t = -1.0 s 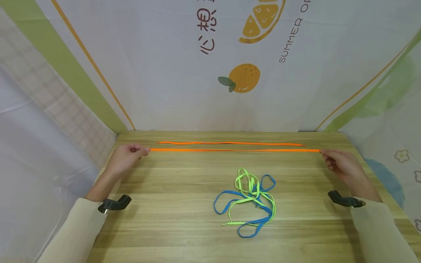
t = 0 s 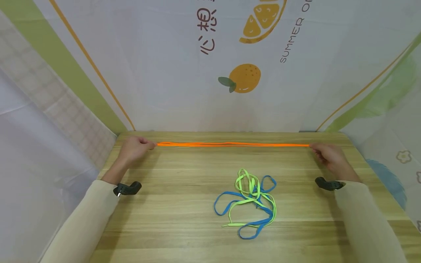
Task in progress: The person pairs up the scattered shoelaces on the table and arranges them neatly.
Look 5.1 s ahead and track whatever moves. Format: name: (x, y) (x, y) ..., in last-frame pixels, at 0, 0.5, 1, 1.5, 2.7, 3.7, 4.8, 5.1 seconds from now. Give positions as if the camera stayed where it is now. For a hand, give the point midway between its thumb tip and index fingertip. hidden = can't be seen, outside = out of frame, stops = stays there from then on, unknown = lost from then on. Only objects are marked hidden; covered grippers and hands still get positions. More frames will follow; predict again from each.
left hand: (150, 146) (153, 147) (154, 149) (154, 151) (148, 151) (188, 163) (239, 191) (242, 191)
right hand: (308, 148) (304, 149) (301, 150) (299, 152) (305, 149) (268, 169) (255, 187) (255, 189)

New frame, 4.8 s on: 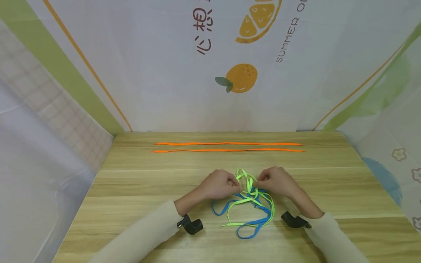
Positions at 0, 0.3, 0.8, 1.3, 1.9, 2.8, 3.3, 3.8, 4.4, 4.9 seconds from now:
neon green shoelace: (247, 183) (249, 182) (248, 180) (250, 180) (246, 172) (239, 160) (238, 159) (233, 158) stops
left hand: (237, 191) (240, 191) (242, 174) (242, 180) (227, 175) (204, 168) (186, 161) (167, 158) (157, 157) (152, 156)
right hand: (253, 187) (253, 189) (251, 184) (250, 184) (259, 175) (284, 161) (295, 163) (298, 165) (302, 161) (308, 159)

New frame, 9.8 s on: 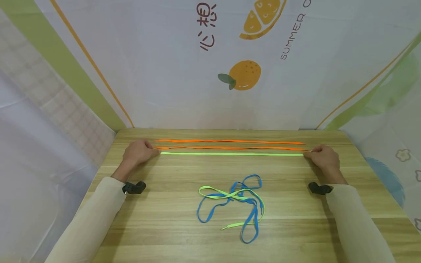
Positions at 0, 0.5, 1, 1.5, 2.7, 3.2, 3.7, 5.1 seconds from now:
left hand: (152, 152) (151, 152) (152, 152) (151, 149) (207, 181) (228, 197) (237, 199) (222, 182)
right hand: (307, 154) (305, 154) (304, 154) (307, 151) (265, 173) (245, 196) (235, 221) (236, 217)

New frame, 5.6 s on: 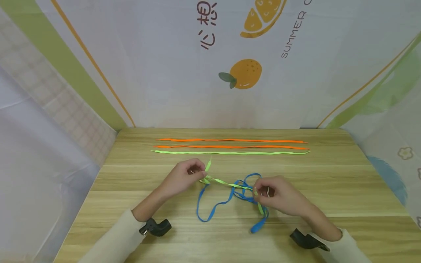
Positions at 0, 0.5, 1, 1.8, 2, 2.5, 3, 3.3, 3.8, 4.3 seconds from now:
neon green shoelace: (230, 185) (229, 184) (230, 185) (230, 170) (231, 171) (230, 189) stops
left hand: (203, 174) (177, 170) (160, 164) (143, 157) (145, 157) (161, 161) (161, 159) stops
right hand: (252, 199) (274, 183) (298, 174) (315, 174) (314, 176) (299, 186) (288, 171) (262, 178) (249, 191) (252, 191)

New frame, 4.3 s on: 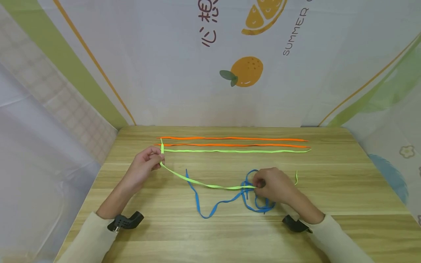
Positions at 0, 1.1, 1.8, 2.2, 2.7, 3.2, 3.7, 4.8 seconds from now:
neon green shoelace: (228, 188) (224, 171) (223, 161) (224, 159) (228, 154) (229, 151) (230, 153) (231, 156)
left hand: (159, 156) (150, 152) (142, 150) (140, 152) (139, 150) (141, 149) (142, 154) (145, 155)
right hand: (253, 189) (273, 182) (296, 171) (306, 167) (312, 158) (312, 154) (310, 154) (305, 156)

